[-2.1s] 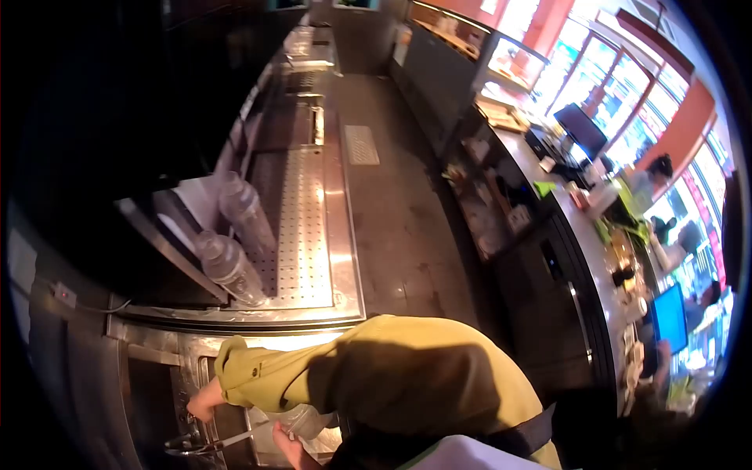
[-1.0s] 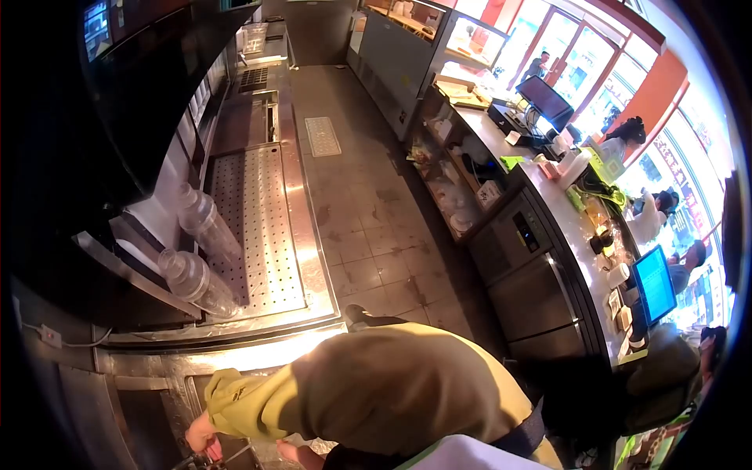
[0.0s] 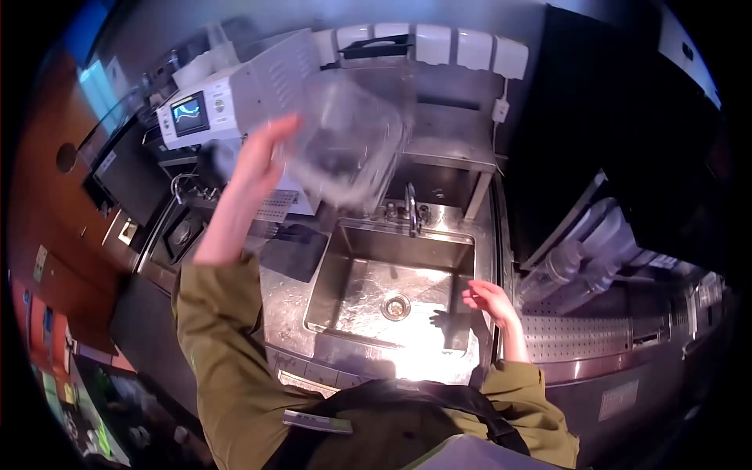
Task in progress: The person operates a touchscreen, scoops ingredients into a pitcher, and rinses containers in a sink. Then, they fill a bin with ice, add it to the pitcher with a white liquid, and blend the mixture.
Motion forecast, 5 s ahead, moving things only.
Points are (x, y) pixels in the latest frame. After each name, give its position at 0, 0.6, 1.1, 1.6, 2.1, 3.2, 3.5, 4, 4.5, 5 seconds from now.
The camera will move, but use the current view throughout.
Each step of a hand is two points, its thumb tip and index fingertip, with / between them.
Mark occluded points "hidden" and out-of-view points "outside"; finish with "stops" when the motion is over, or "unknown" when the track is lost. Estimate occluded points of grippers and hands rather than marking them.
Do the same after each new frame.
clear plastic container: (343, 141) (270, 22) hidden hidden hidden hidden hidden hidden hidden hidden
clear blender pitcher with yellow mark: hidden (380, 90) (400, 90) (472, 148) hidden hidden hidden hidden hidden hidden
left hand: (288, 122)/(297, 116) outside/(268, 12) (427, 79)/(406, 83) (441, 137)/(435, 142) (607, 422)/(605, 422) (705, 328)/(704, 331) (696, 326)/(694, 330) (705, 321)/(704, 322) (703, 307)/(701, 308) (697, 299)/(695, 298)
right hand: (477, 286)/(470, 283) (515, 297)/(512, 294) (511, 305)/(507, 298) (590, 340)/(613, 313) (644, 395)/(646, 381) (679, 365)/(678, 364) (717, 322)/(717, 320) unknown

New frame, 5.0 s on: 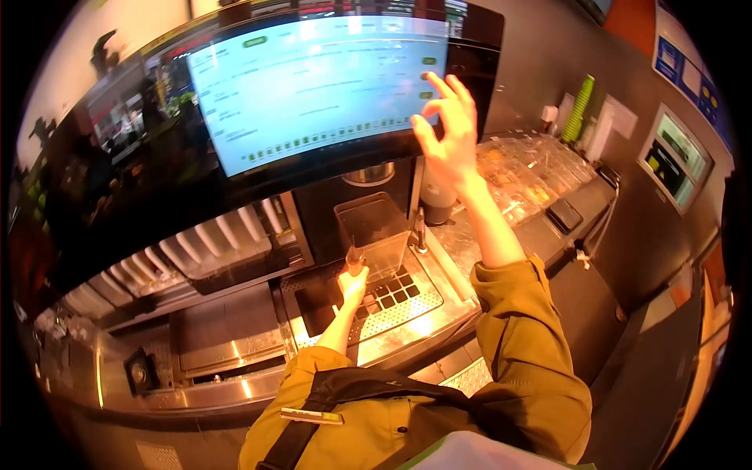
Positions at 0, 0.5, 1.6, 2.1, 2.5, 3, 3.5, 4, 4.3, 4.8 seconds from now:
clear blender pitcher: hidden hidden (49, 361) (49, 361) (49, 361) hidden (54, 374) (62, 379) (84, 383) (182, 383)
left hand: (366, 268)/(362, 269) (343, 313)/(318, 305) (118, 449)/(118, 446) unknown

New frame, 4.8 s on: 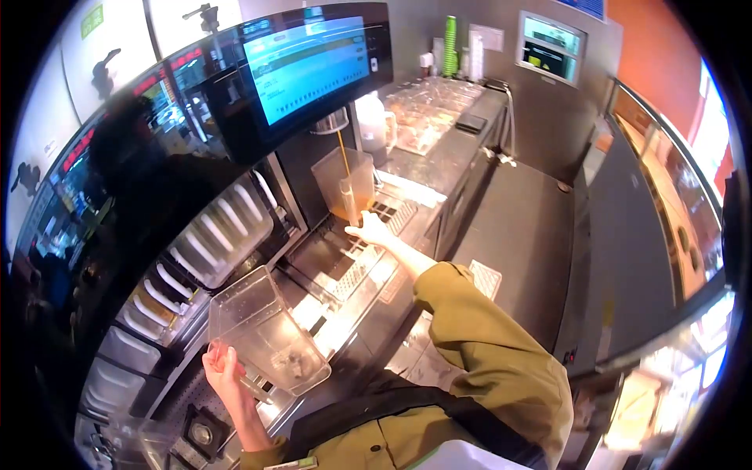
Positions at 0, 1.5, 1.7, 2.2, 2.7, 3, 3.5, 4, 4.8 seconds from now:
clear blender pitcher with yellow mark: (345, 184) (400, 188) (407, 190) (391, 199) (377, 232) (336, 315) (230, 428) (192, 436) (189, 407)
clear blender pitcher: (268, 333) (326, 205) (341, 188) (347, 181) (347, 181) (347, 181) (347, 181) (347, 181) hidden
steel sliding ice bin lid: (263, 332) (263, 332) (263, 332) (263, 332) (263, 332) (263, 332) (266, 331) (269, 287) hidden
left hand: (229, 349)/(221, 350) (316, 200)/(314, 203) (334, 192)/(333, 194) (414, 228)/(396, 225) (389, 244)/(379, 245) (374, 338)/(365, 347) (247, 459)/(246, 464) (201, 451)/(201, 460) (264, 468)/outside
right hand: (348, 231)/(364, 215) (428, 187)/(422, 194) (433, 200)/(427, 205) (424, 217)/(414, 220) (391, 70)/(392, 62) (371, 63)/(377, 60) (298, 337)/(285, 331) (262, 306)/(262, 304) (271, 367)/(272, 364)

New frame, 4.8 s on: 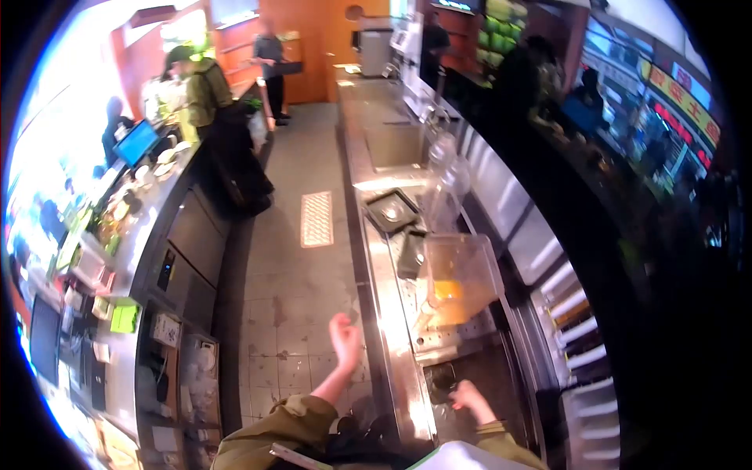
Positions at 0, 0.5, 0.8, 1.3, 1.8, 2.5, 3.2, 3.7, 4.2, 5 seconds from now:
clear blender pitcher with yellow mark: (458, 277) (458, 277) (458, 277) (458, 277) (458, 277) (458, 285) (454, 279) (436, 282) (432, 348) (432, 348)
metal ice scoop: (444, 381) (470, 386) (469, 376) (486, 356) (475, 415) (501, 387) (504, 338) hidden hidden hidden
left hand: (351, 330)/(343, 315) (325, 334)/(318, 322) (417, 292)/(418, 279) (450, 279)/(447, 257) (394, 271)/(396, 258) (444, 318)/(427, 281) (429, 306)/(427, 293) (405, 292)/(396, 278) unknown
right hand: (453, 396)/(455, 397) (476, 387)/(477, 391) (485, 390)/(479, 393) (539, 335)/(537, 350) (488, 419)/(491, 423) (533, 396)/(529, 399) (524, 350)/(517, 353) (455, 389)/(465, 387) unknown

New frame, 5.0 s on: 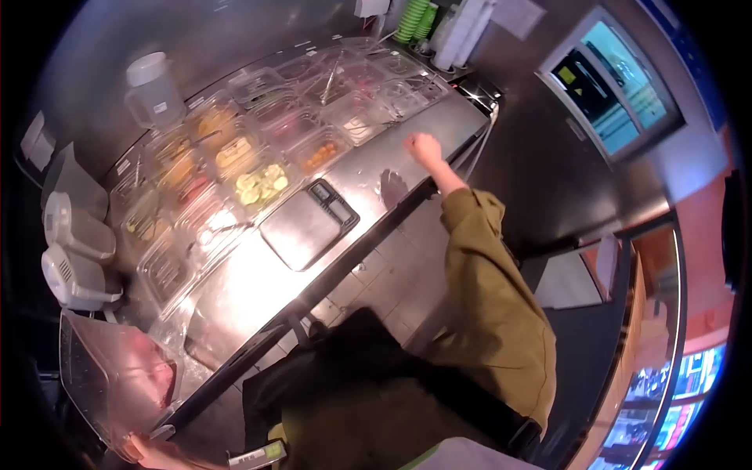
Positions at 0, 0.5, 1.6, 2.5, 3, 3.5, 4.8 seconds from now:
clear blender pitcher: (117, 378) (355, 179) (415, 124) hidden hidden hidden hidden
left hand: (127, 430)/(131, 430) (378, 227)/(358, 230) (422, 238)/(398, 241) outside unknown
right hand: (406, 142)/(410, 142) (401, 97)/(396, 93) (470, 229)/(459, 233) unknown

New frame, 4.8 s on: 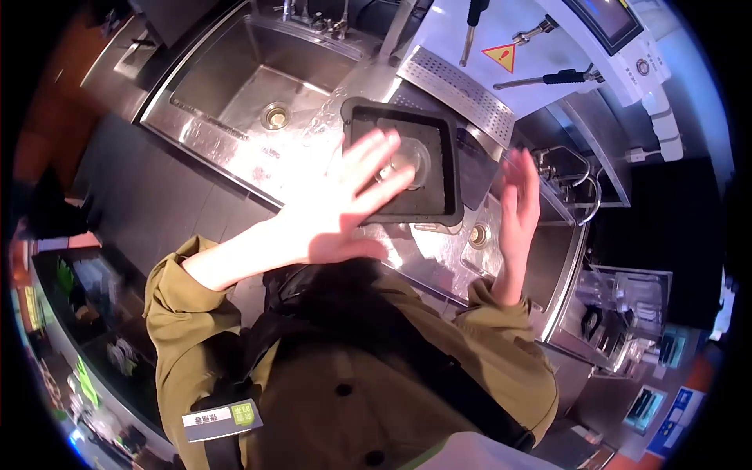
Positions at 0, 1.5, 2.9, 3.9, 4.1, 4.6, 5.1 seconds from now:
clear blender pitcher with yellow mark: (414, 194) (375, 153) hidden hidden hidden hidden hidden
black square pitcher lid: (402, 162) (367, 119) hidden hidden hidden hidden hidden
black plastic bin: (43, 207) (43, 207) (43, 207) (43, 207) (43, 207) (42, 197) (43, 149)
left hand: (377, 230)/(399, 163) outside unknown
right hand: (501, 188)/(518, 154) (358, 202)/(376, 203) outside (61, 143)/(63, 140) (56, 144)/(59, 144) (37, 146)/(40, 150) unknown

